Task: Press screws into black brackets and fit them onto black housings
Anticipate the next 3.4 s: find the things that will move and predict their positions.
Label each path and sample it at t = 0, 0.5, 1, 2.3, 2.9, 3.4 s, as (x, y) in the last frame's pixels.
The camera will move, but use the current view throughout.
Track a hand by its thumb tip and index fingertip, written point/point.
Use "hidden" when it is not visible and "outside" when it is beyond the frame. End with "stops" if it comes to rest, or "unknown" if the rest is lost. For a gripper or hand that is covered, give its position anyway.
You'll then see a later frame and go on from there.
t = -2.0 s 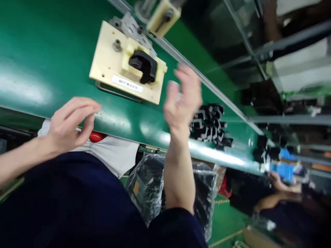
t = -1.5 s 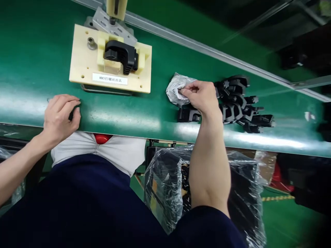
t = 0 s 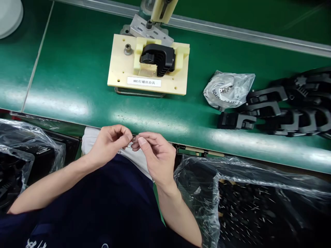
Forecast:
small metal screw: (134, 138) (134, 135) (155, 32) (157, 27) (158, 20) (157, 22)
left hand: (133, 134)/(130, 140) (136, 126)/(132, 132) (146, 29)/(148, 10) (161, 18)/(160, 11) (157, 21)/(161, 9) (158, 22)/(163, 10)
right hand: (139, 138)/(138, 136) (137, 130)/(137, 135) (159, 27)/(151, 32) (164, 14)/(154, 35) (160, 19)/(152, 35) (160, 19)/(151, 35)

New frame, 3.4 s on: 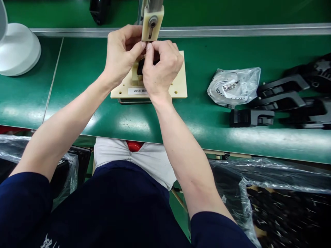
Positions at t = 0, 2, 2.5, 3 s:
left hand: (147, 44)/(150, 35) (145, 50)/(149, 46) (136, 63)/(136, 47) (98, 124)/(97, 114)

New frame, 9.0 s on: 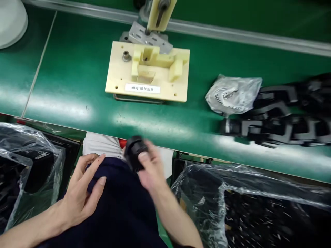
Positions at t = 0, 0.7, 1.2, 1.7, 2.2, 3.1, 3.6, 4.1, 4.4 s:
black clamp bracket: (136, 153) (147, 64) (160, 60) stops
small metal screw: hidden hidden hidden hidden hidden hidden hidden (156, 133) (146, 133)
left hand: (101, 175)/(107, 154) (113, 160)/(121, 149) (118, 121)/(122, 117) (117, 120)/(120, 118) (132, 125)/(136, 124) (127, 125)/(132, 124) (127, 125)/(132, 125) (159, 134)/(154, 137) (145, 132)/(142, 138)
right hand: (138, 149)/(136, 136) (178, 65)/(178, 53) (238, 96)/(232, 96) (262, 97)/(262, 90) (257, 92)/(260, 83) (231, 99)/(229, 101) (259, 90)/(260, 95) (158, 130)/(155, 133) (149, 133)/(143, 134)

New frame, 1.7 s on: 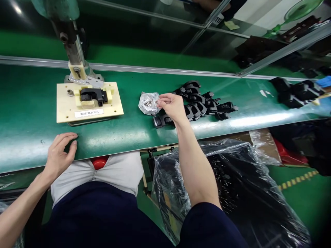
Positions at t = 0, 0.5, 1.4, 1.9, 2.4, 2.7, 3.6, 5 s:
small metal screw: hidden hidden hidden hidden (100, 139) (95, 141) (87, 93) (84, 76)
left hand: (75, 140)/(78, 138) (89, 140)/(93, 138) (85, 141)/(90, 139) (85, 141)/(90, 140) (100, 138)/(100, 142) (95, 141)/(93, 146) (73, 93)/(77, 93) (86, 74)/(80, 69)
right hand: (158, 101)/(157, 98) (155, 99)/(156, 94) (149, 105)/(148, 106) (152, 99)/(154, 101) (100, 137)/(100, 139) (97, 141)/(91, 143) (90, 94)/(89, 101) (84, 72)/(87, 79)

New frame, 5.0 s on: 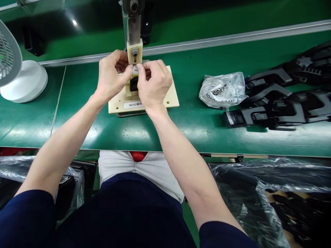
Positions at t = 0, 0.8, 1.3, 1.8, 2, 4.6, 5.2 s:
black rectangular housing: hidden hidden hidden hidden hidden (170, 17) outside
left hand: (138, 64)/(131, 60) (132, 69)/(135, 67) (129, 79)/(126, 66) (94, 130)/(95, 123) (95, 129)/(95, 122) unknown

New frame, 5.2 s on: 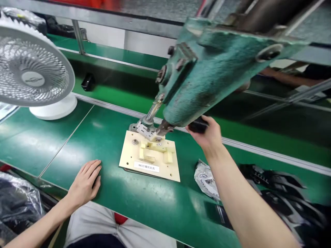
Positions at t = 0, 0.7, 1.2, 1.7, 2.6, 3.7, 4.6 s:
black rectangular housing: (198, 125) (112, 205) (98, 232) (126, 243) (130, 241) (122, 227) outside
black clamp bracket: (222, 215) (222, 215) (232, 224) (211, 222) (199, 232) (186, 231) outside
left hand: (98, 175)/(105, 167) (104, 191)/(110, 187) (95, 205)/(109, 195) (125, 217)/(129, 213) (134, 215)/(133, 212) (121, 198)/(133, 209) (109, 227)/(124, 229)
right hand: (208, 110)/(194, 116) (109, 219)/(113, 201) (226, 225)/(232, 229) outside/(217, 230) (226, 247)/(209, 237) (175, 235)/(176, 225) outside/(134, 245)

